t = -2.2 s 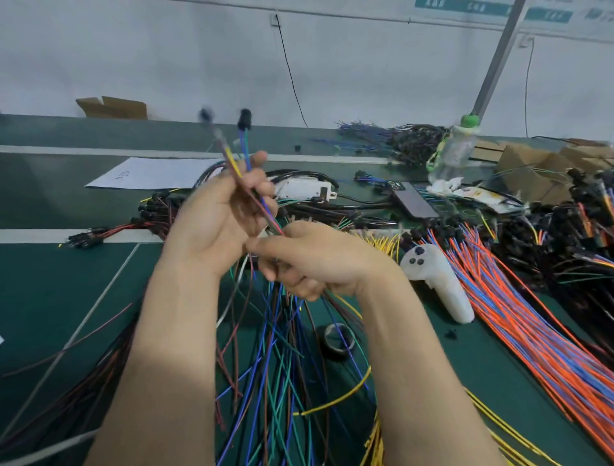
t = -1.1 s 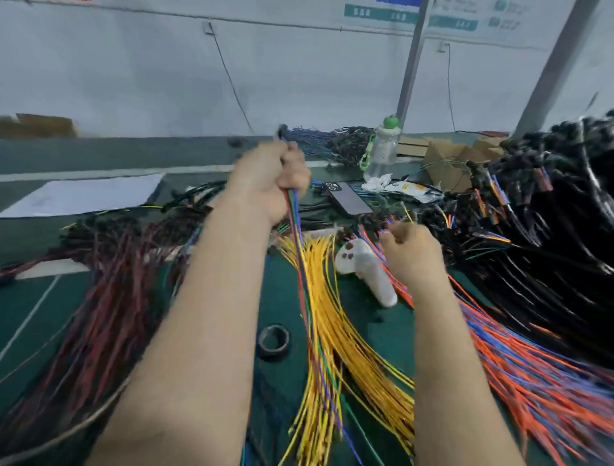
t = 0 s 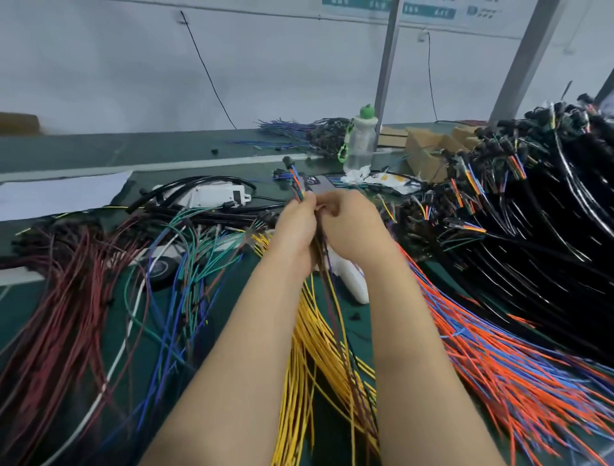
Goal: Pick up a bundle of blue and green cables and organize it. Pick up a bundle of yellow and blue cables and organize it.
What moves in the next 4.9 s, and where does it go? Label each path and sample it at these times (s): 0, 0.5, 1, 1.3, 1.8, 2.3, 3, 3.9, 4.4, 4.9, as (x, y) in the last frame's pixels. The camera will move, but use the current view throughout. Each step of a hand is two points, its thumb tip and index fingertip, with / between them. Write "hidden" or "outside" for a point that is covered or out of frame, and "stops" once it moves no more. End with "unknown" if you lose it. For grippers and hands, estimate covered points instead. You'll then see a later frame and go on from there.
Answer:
bundle of multicolored wires with connectors: (324, 259) (191, 223) (203, 265) (235, 261) (259, 242) (298, 228) (336, 211) (346, 216) stops
left hand: (310, 194)/(326, 196) (171, 112)/(182, 124) (232, 234)/(230, 251) (235, 234)/(250, 259) (236, 249)/(245, 278) (257, 251)/(261, 282) (247, 248)/(253, 273) (255, 258)/(261, 246) (240, 251)/(260, 249) (247, 242)/(260, 251)
right hand: (323, 208)/(307, 207) (157, 206)/(168, 240) (210, 190)/(193, 209) (263, 192)/(254, 203) (326, 176)/(308, 195) (351, 175)/(346, 202) (326, 176)/(311, 199) (312, 188)/(293, 208) (310, 185)/(294, 209) (304, 179)/(288, 206)

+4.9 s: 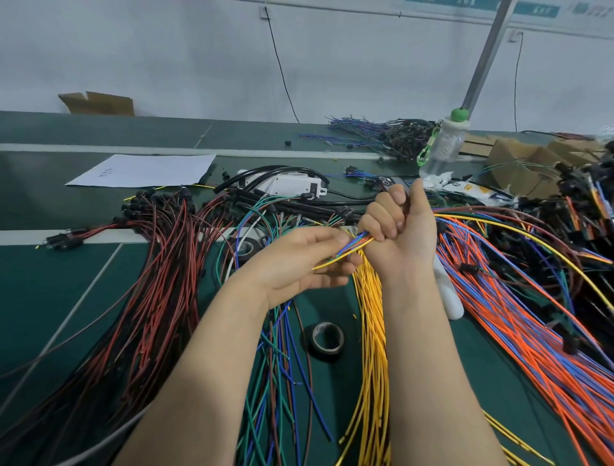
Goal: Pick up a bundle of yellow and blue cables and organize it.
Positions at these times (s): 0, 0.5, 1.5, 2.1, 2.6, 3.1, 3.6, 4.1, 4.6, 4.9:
bundle of multicolored wires with connectors: (464, 218) (462, 219) (460, 219) (460, 216) (463, 216) (462, 217) (456, 220) (453, 225) (447, 221) (446, 221)
left hand: (347, 236)/(360, 246) (345, 241)/(352, 256) (342, 236)/(348, 250) (348, 257)/(357, 258) (343, 251)/(351, 262) (329, 230)/(345, 248) (337, 241)/(346, 240) (335, 238)/(338, 247) (330, 235)/(337, 243) (340, 244)/(344, 247)
right hand: (411, 178)/(400, 204) (413, 178)/(392, 205) (411, 179)/(388, 201) (400, 176)/(390, 204) (415, 174)/(400, 201) (412, 175)/(394, 201) (401, 180)/(379, 201) (388, 191)/(368, 205) (364, 195)/(338, 199) (363, 195)/(334, 198)

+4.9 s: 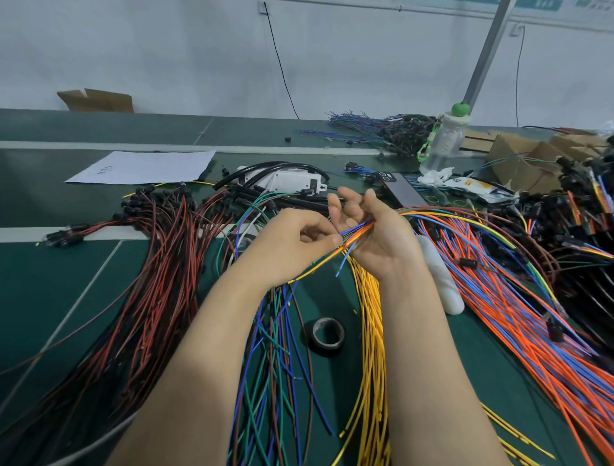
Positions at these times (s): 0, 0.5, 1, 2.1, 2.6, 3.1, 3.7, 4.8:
bundle of multicolored wires with connectors: (446, 215) (450, 215) (452, 215) (462, 217) (465, 222) (459, 224) (466, 219) (482, 227)
left hand: (340, 239)/(344, 242) (332, 229)/(337, 239) (340, 241)/(340, 254) (343, 257)/(339, 238) (320, 256)/(327, 263) (310, 210)/(327, 211) (338, 222)/(355, 248) (345, 223)/(356, 242)
right hand: (363, 190)/(334, 193) (372, 185)/(341, 187) (369, 190)/(340, 194) (386, 186)/(359, 187) (412, 190)/(384, 193) (393, 182)/(376, 190) (405, 180)/(383, 194) (441, 191)/(410, 198)

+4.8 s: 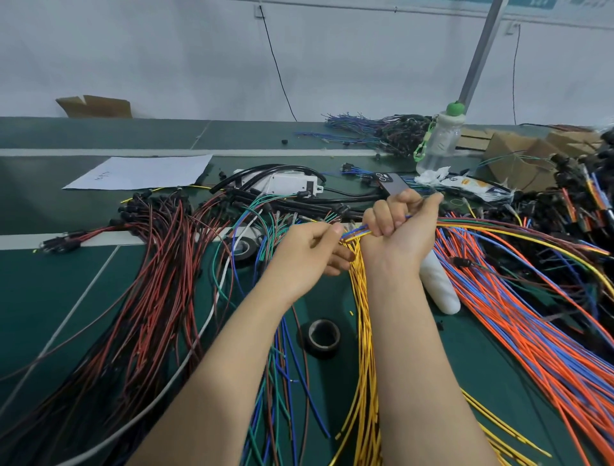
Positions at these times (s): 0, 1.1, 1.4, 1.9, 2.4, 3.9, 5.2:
bundle of multicolored wires with connectors: (475, 226) (457, 229) (457, 227) (465, 229) (465, 230) (466, 241) (467, 217)
left hand: (339, 225)/(351, 243) (300, 203)/(329, 209) (321, 208)/(338, 219) (331, 236)/(338, 236) (335, 252)/(335, 243) (325, 229)/(342, 232) (349, 230)/(348, 234)
right hand: (434, 191)/(402, 199) (373, 189)/(362, 201) (384, 191)/(355, 203) (403, 195)/(379, 202) (397, 196)/(378, 206) (382, 207)/(371, 211) (406, 185)/(383, 191)

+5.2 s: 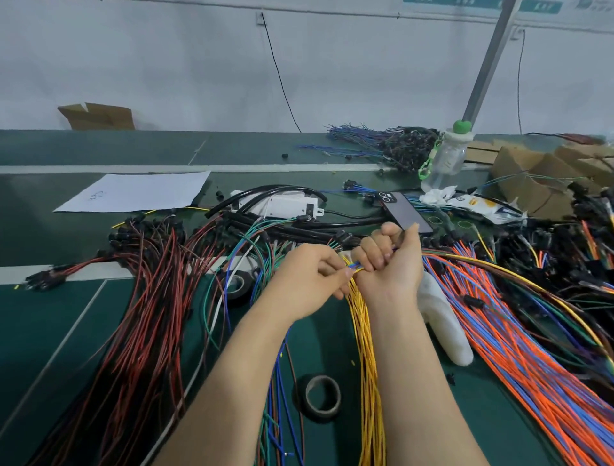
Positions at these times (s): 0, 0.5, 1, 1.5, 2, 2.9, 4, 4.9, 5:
bundle of multicolored wires with connectors: (482, 264) (492, 250) (494, 247) (482, 262) (470, 260) (462, 263) (502, 274) (507, 276) (509, 276)
black plastic sleeve tube: hidden hidden (360, 97) (262, 272) (259, 274) (222, 251) (252, 264) (254, 284) (253, 283)
left hand: (350, 270)/(350, 277) (317, 243)/(323, 232) (354, 97)/(356, 113) (311, 255)/(293, 291) (294, 258)/(289, 295) (281, 232)/(290, 237) (336, 250)/(345, 256) (354, 262)/(362, 266) (354, 263)/(363, 263)
right hand: (412, 221)/(387, 230) (441, 214)/(415, 219) (440, 209)/(413, 214) (364, 228)/(353, 251) (353, 236)/(339, 261) (342, 227)/(336, 253) (452, 230)/(427, 242) (456, 233)/(428, 242) (458, 232)/(429, 242)

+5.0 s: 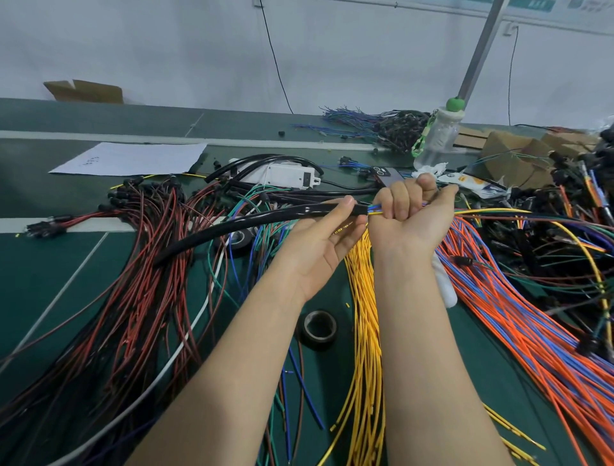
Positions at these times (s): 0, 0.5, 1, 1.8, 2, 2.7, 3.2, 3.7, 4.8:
bundle of multicolored wires with connectors: (491, 213) (490, 213) (445, 206) (435, 199) (416, 197) (350, 202) (346, 205) (319, 184) (347, 195)
black plastic sleeve tube: (257, 220) (256, 222) (232, 214) (247, 217) (241, 213) (212, 218) (210, 220) (159, 226) (215, 201)
left hand: (353, 201)/(360, 205) (353, 199)/(360, 209) (348, 191)/(356, 190) (345, 190)/(355, 194) (349, 194)/(360, 189) (320, 194)/(324, 194) (328, 197)/(339, 195) (261, 177)/(273, 172) (310, 179)/(325, 179)
right hand: (448, 179)/(421, 182) (445, 179)/(418, 182) (424, 170)/(382, 180) (409, 161)/(378, 181) (392, 160)/(344, 180) (367, 171)/(349, 190) (364, 179)/(348, 195) (391, 174)/(367, 188) (379, 156)/(362, 188)

